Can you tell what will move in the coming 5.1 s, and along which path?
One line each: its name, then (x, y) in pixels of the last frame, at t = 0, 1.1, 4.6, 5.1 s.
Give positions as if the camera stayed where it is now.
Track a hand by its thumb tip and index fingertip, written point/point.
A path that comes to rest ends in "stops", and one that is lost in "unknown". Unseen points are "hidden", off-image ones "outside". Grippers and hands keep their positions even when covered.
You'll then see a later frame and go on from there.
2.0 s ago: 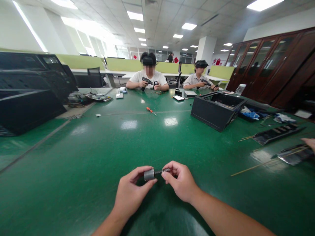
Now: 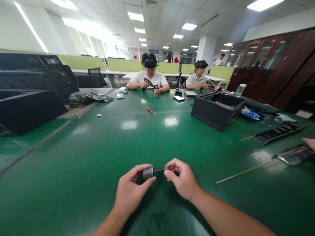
right hand: (165, 172)/(165, 170) (166, 172)/(166, 170) (156, 197)/(149, 201) (156, 199)/(149, 202)

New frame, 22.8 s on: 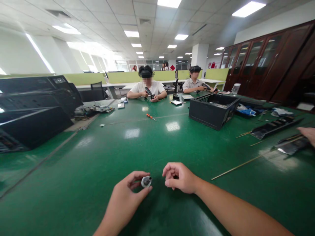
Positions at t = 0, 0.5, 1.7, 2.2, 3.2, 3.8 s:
gray roller with black shaft and spring: (147, 182) (157, 183) stops
left hand: (149, 187)/(146, 178) (155, 188)/(157, 177) (158, 188)/(158, 182) (158, 188)/(158, 181) (157, 188)/(157, 180) (156, 186)/(156, 179)
right hand: (164, 186)/(163, 177) (163, 191)/(160, 182) (162, 187)/(162, 188) stops

